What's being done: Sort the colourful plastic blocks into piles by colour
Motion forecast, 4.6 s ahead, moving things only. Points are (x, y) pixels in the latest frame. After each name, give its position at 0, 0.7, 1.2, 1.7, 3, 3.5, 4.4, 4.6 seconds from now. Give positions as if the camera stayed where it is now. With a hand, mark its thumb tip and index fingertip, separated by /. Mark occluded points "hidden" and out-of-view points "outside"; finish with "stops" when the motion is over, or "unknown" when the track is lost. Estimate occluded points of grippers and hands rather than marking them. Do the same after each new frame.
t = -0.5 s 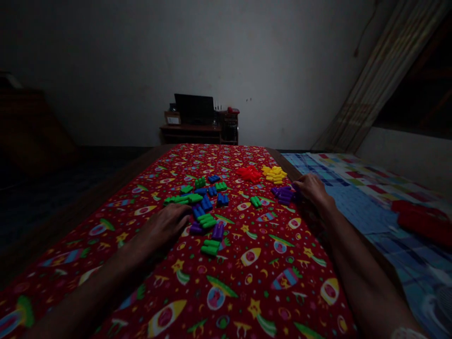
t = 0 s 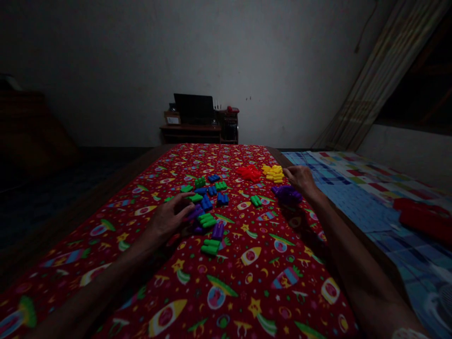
purple plastic block: (285, 189) (274, 178) (279, 190) hidden hidden hidden hidden hidden
purple plastic block: (218, 231) (218, 231) (218, 231) (218, 230) (288, 189) hidden hidden hidden
purple plastic block: (198, 229) (198, 229) (198, 229) (198, 229) (197, 225) (206, 224) (287, 191) (286, 192)
green plastic block: (207, 221) (208, 221) (205, 221) (193, 208) hidden hidden hidden hidden
left hand: (196, 204)/(196, 197) (206, 218)/(211, 213) (207, 224)/(214, 218) (195, 209)/(197, 204) (200, 230)/(197, 231) (210, 228)/(211, 224) (186, 212)/(188, 206) (188, 213)/(192, 206)
right hand: (282, 170)/(284, 181) (273, 177)/(272, 180) (290, 178)/(290, 181) (222, 235)/(212, 228) (290, 193)/(285, 188) (276, 201)/(270, 199) (291, 193)/(289, 190) (289, 193)/(288, 190)

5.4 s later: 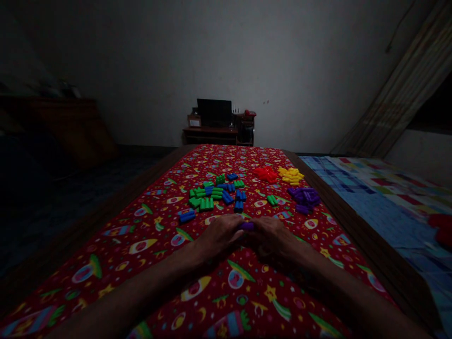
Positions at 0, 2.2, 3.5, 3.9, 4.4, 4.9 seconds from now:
green plastic block: hidden hidden hidden hidden (218, 188) (227, 185)
green plastic block: hidden hidden (224, 200) (230, 188) (263, 191) hidden
left hand: (242, 231)/(247, 227) (211, 182)/(217, 179) (224, 206)/(219, 204) (234, 182)/(233, 185) (230, 173)/(229, 178) (230, 176)/(234, 177)
right hand: (252, 233)/(248, 231) (262, 188)/(260, 190) (268, 189)/(264, 192) (232, 189)/(226, 182) (266, 186)/(266, 190) (230, 189)/(225, 186)

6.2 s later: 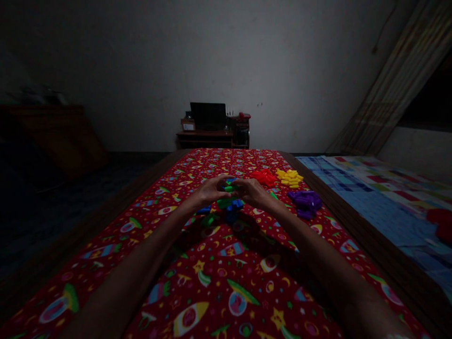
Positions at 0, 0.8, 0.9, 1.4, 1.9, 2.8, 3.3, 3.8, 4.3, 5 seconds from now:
green plastic block: (208, 220) (208, 220) (208, 220) (208, 220) (221, 198) hidden hidden hidden hidden hidden
green plastic block: (219, 182) (219, 182) (219, 182) (219, 182) (219, 182) (219, 182) (219, 182) (219, 182) (217, 183) (260, 176)
green plastic block: hidden hidden hidden (213, 189) (213, 189) (212, 189) (227, 183) (268, 191) hidden hidden
green plastic block: hidden (228, 193) (232, 190) (260, 195) hidden hidden hidden hidden hidden hidden
green plastic block: (230, 188) (268, 194) hidden hidden hidden hidden hidden hidden hidden hidden
left hand: (233, 196)/(234, 179) (234, 185)/(232, 179) (235, 182)/(233, 178) (212, 211)/(208, 212) (224, 206)/(226, 198) (215, 196)/(218, 188) (226, 186)/(223, 184) (221, 182)/(220, 183) (223, 185)/(223, 182) (236, 179)/(238, 177)
right hand: (233, 194)/(227, 187) (255, 181)/(256, 188) (239, 186)/(239, 190) (265, 198)/(263, 201) (247, 183)/(248, 190) (273, 192)/(268, 196) (240, 190)/(231, 181) (274, 193)/(274, 197) (269, 179)/(267, 183) (260, 179)/(253, 177)

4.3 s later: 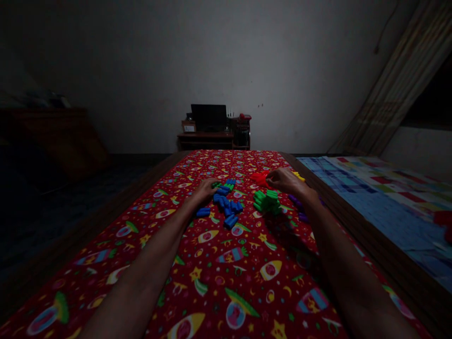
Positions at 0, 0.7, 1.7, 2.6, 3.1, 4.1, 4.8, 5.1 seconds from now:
green plastic block: (230, 186) (230, 184) (243, 180) (265, 192) hidden hidden hidden hidden
green plastic block: (216, 185) (260, 178) hidden hidden hidden hidden hidden hidden
blue plastic block: hidden hidden hidden hidden hidden (230, 219) (296, 229) (303, 231)
left hand: (222, 187)/(222, 183) (236, 181)/(237, 179) (250, 180)/(246, 180) (230, 180)/(233, 181) (240, 191)/(235, 196) (218, 221)/(220, 219) stops
right hand: (269, 181)/(267, 185) (260, 181)/(253, 179) (247, 183)/(241, 178) (275, 179)/(274, 185) (248, 189)/(247, 194) (232, 222)/(230, 217) (293, 228)/(291, 227) (264, 242)/(256, 229)

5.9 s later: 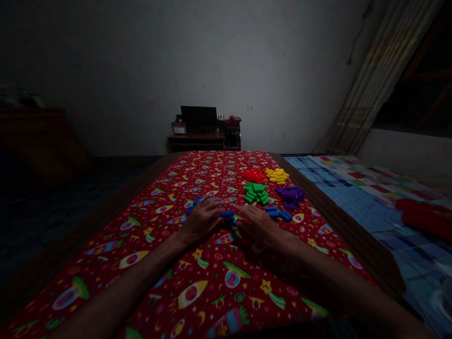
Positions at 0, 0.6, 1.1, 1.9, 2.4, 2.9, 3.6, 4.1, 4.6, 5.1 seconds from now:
blue plastic block: (230, 221) (230, 221) (228, 222) (270, 200) (276, 206) hidden hidden hidden hidden hidden
blue plastic block: (227, 214) (271, 207) (274, 206) hidden hidden hidden hidden hidden hidden hidden
blue plastic block: hidden hidden hidden (233, 225) (233, 225) (233, 218) (275, 207) (277, 210) hidden hidden
blue plastic block: hidden hidden hidden hidden hidden hidden hidden (206, 207) (236, 217) (283, 209)
left hand: (221, 217)/(226, 214) (220, 219)/(221, 215) (236, 226)/(233, 209) (233, 229)/(240, 222) (233, 229)/(240, 223) (234, 222)/(233, 205) (207, 206)/(210, 199) (208, 211)/(208, 209) (233, 217)/(231, 215) (205, 216)/(203, 212)
right hand: (238, 223)/(231, 210) (271, 205)/(270, 206) (244, 230)/(235, 215) (273, 204)/(271, 200) (281, 206)/(283, 204) (262, 204)/(260, 205) (277, 207)/(273, 208) (278, 201)/(273, 204) (250, 226)/(241, 213) (287, 208)/(287, 212)

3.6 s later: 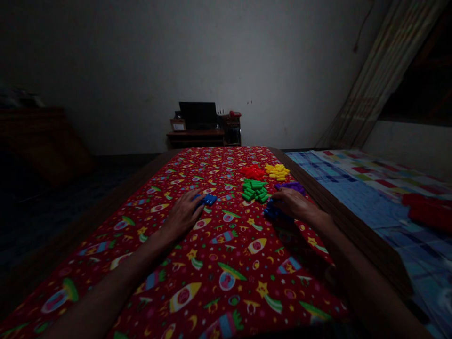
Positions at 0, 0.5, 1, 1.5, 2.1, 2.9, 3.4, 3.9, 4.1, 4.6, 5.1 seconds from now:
blue plastic block: hidden (202, 206) (231, 215) (282, 206) hidden hidden hidden hidden hidden hidden hidden
blue plastic block: (189, 209) (189, 209) (189, 209) (191, 212) (227, 218) (286, 205) hidden hidden hidden hidden hidden
blue plastic block: (196, 199) (196, 199) (196, 199) (196, 199) (196, 199) (196, 203) (236, 220) (276, 202) (278, 205) hidden hidden
blue plastic block: (210, 200) (210, 200) (210, 200) (210, 200) (210, 200) (210, 200) (210, 200) (213, 198) (214, 201) (242, 218) (276, 207)
left hand: (203, 205)/(206, 197) (203, 209)/(204, 207) (228, 216)/(226, 214) (200, 215)/(199, 210) (228, 223)/(227, 214) (197, 208)/(199, 201) (235, 224)/(234, 209) (216, 203)/(217, 194) (217, 205)/(218, 197) (247, 222)/(245, 202) (236, 216)/(239, 219)
right hand: (276, 205)/(272, 206) (277, 198)/(271, 201) (246, 225)/(237, 212) (286, 206)/(286, 209) (257, 213)/(252, 208) (292, 206)/(295, 206) (251, 225)/(241, 215) (276, 200)/(281, 206) (282, 201)/(285, 206) (250, 227)/(239, 220) (281, 217)/(282, 216)

